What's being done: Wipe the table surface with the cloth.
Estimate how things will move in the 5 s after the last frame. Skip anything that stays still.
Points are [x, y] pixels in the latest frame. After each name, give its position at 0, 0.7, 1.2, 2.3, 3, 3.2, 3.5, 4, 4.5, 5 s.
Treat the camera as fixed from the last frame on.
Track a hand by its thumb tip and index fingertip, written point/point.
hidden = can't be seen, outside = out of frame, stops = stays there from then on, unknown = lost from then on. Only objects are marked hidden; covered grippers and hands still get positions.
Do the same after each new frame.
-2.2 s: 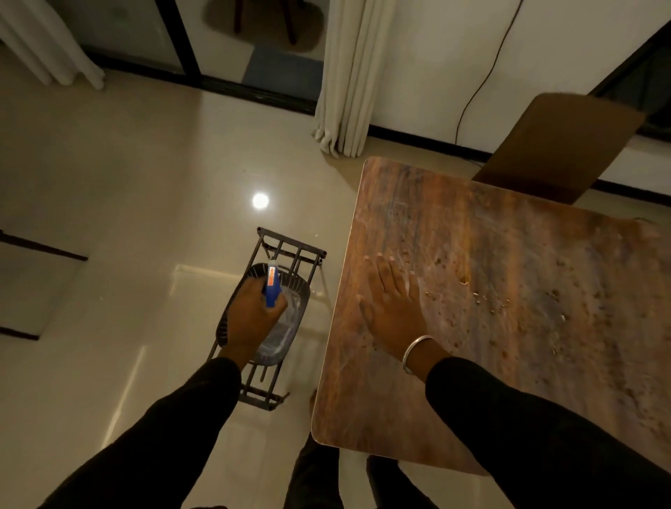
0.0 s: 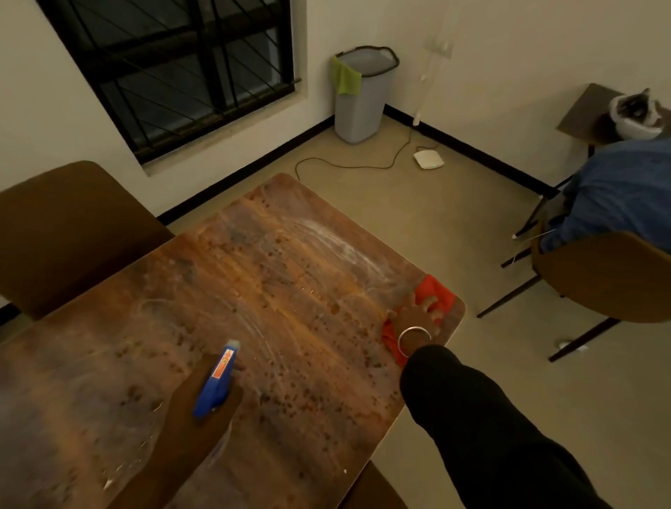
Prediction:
clear spray bottle with blue head: [215, 394] [32, 474] outside outside outside outside outside outside outside outside
red cloth: [419, 317] [224, 384] outside outside outside outside outside outside outside outside
left hand: [251, 388]/[233, 379] [75, 447]/[62, 443] outside outside outside outside outside outside outside outside
right hand: [392, 318]/[407, 302] [206, 370]/[213, 332] outside outside outside outside outside outside outside outside

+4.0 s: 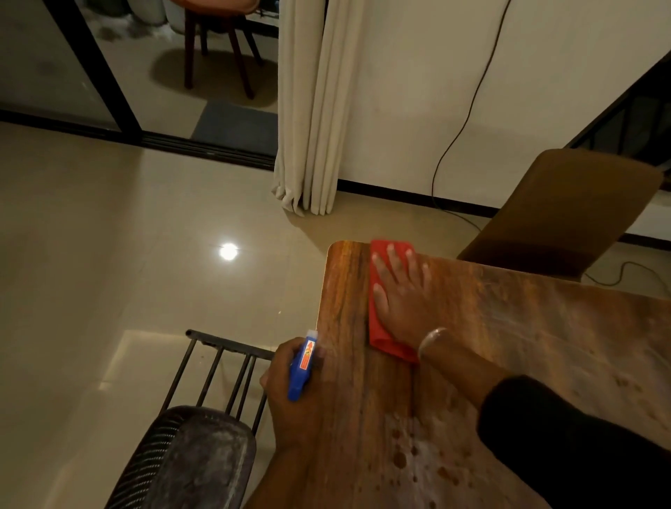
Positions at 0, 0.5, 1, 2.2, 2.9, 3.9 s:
clear spray bottle with blue head: [300, 378] [293, 377] [302, 372] [501, 369] [466, 337] [466, 343]
red cloth: [393, 300] [401, 387] [411, 420] [546, 442] [556, 362] [472, 344]
left hand: [319, 355]/[310, 343] [309, 371]/[305, 364] [328, 348]/[321, 334] [546, 340]/[513, 337] [503, 321]/[468, 314] [474, 332]/[483, 339]
right hand: [378, 288]/[380, 257] [382, 379]/[382, 336] [393, 411]/[392, 365] [530, 426]/[531, 385] [544, 342]/[549, 316] [454, 339]/[450, 303]

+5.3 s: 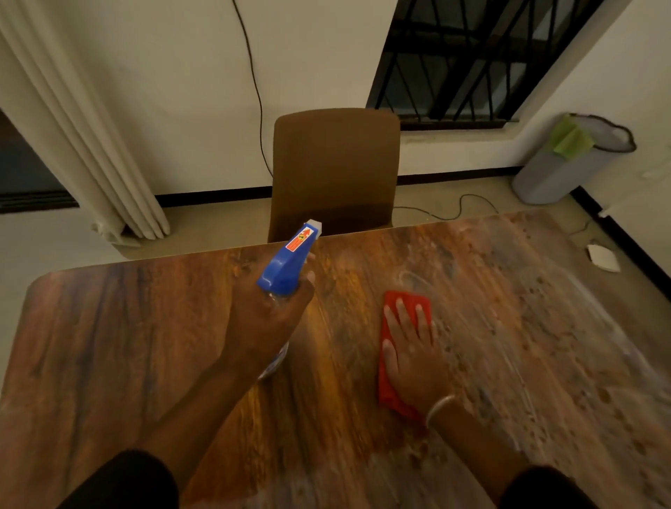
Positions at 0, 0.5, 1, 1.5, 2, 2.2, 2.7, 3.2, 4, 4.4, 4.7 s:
clear spray bottle with blue head: hidden [301, 275] [305, 276] [306, 276] [394, 290] [428, 289] [522, 288] [536, 268] [516, 232] [459, 234] [452, 236]
red cloth: [405, 354] [406, 334] [401, 304] [397, 303] [434, 363] [456, 347] [520, 364] [517, 364] [529, 334] [461, 323] [492, 285]
right hand: [387, 341]/[390, 309] [390, 324]/[389, 293] [384, 295]/[382, 267] [382, 299]/[376, 270] [418, 366]/[409, 330] [441, 340]/[432, 308] [510, 362]/[503, 331] [505, 365]/[501, 330] [519, 323]/[508, 298] [447, 315]/[438, 288] [482, 271]/[475, 250]

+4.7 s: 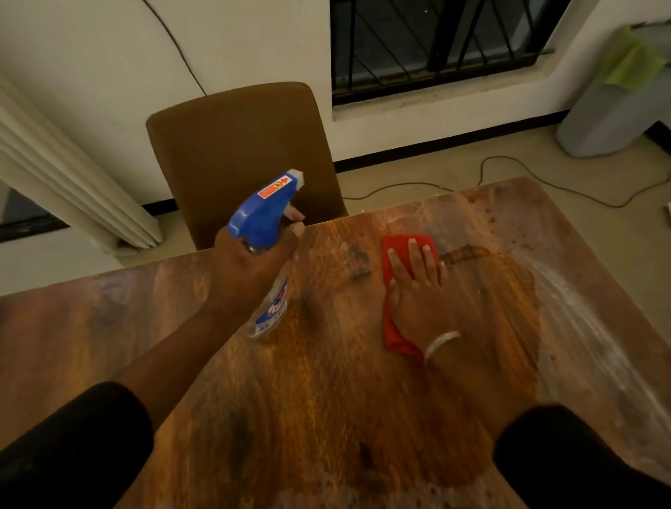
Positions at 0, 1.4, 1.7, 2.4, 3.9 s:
clear spray bottle with blue head: [264, 254] [411, 227] [403, 233] [444, 218] [472, 213]
red cloth: [411, 295] [440, 274] [445, 225] [485, 226] [586, 278]
left hand: [293, 226]/[285, 215] [438, 201]/[427, 203] [434, 211]/[410, 219] [468, 198]/[463, 197] [524, 200]/[479, 193]
right hand: [393, 279]/[394, 249] [428, 270]/[418, 245] [426, 217]/[426, 192] [470, 216]/[471, 191] [571, 256]/[580, 235]

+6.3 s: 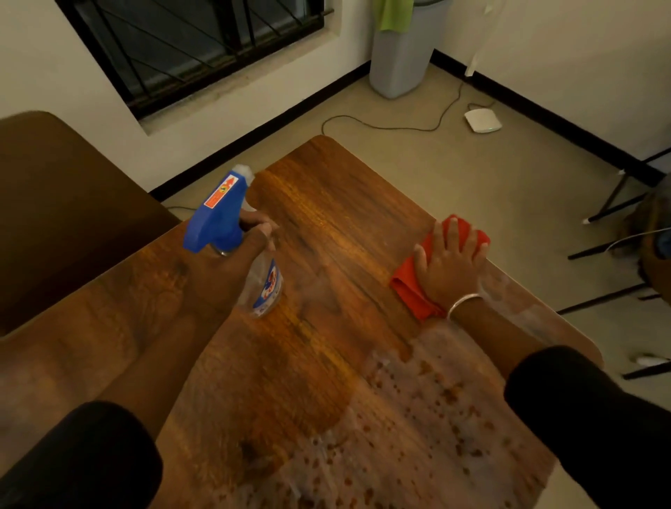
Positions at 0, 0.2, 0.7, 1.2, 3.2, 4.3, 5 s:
clear spray bottle with blue head: [238, 245] [234, 264] [217, 324] [216, 453] [374, 365] [385, 313] [414, 318]
red cloth: [440, 268] [421, 257] [448, 275] [466, 313] [450, 410] [440, 390] [477, 323]
left hand: [263, 228]/[260, 224] [261, 252]/[254, 249] [247, 309]/[243, 304] [277, 407]/[260, 421] [421, 347]/[390, 343] [423, 289]/[400, 282] [445, 300]/[443, 301]
right hand: [418, 247]/[440, 230] [394, 236]/[425, 222] [428, 253]/[455, 235] [488, 298]/[478, 277] [426, 393]/[429, 350] [415, 373]/[420, 332] [453, 299]/[466, 273]

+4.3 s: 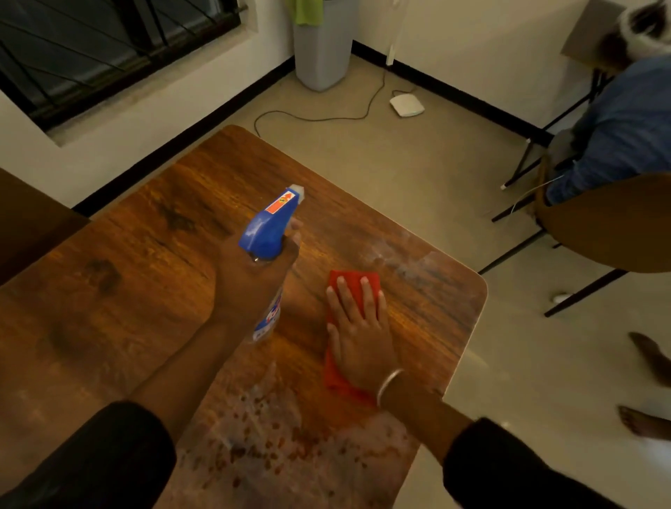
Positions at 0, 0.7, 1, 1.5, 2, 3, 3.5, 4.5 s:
clear spray bottle with blue head: [267, 261] [289, 259] [280, 257] [294, 260] [292, 259] [290, 256] [305, 266] [143, 367]
red cloth: [353, 335] [384, 274] [418, 320] [369, 249] [419, 268] [454, 308] [431, 388] [308, 364]
left hand: [295, 235]/[280, 235] [317, 243]/[307, 240] [314, 234]/[295, 234] [322, 247]/[307, 242] [320, 247]/[313, 240] [321, 236]/[318, 229] [334, 251]/[337, 244] [170, 333]/[170, 328]
right hand: [330, 323]/[333, 289] [360, 256]/[372, 233] [400, 299]/[413, 274] [349, 233]/[360, 212] [401, 244]/[414, 227] [432, 286]/[448, 267] [402, 376]/[411, 337] [268, 362]/[278, 320]

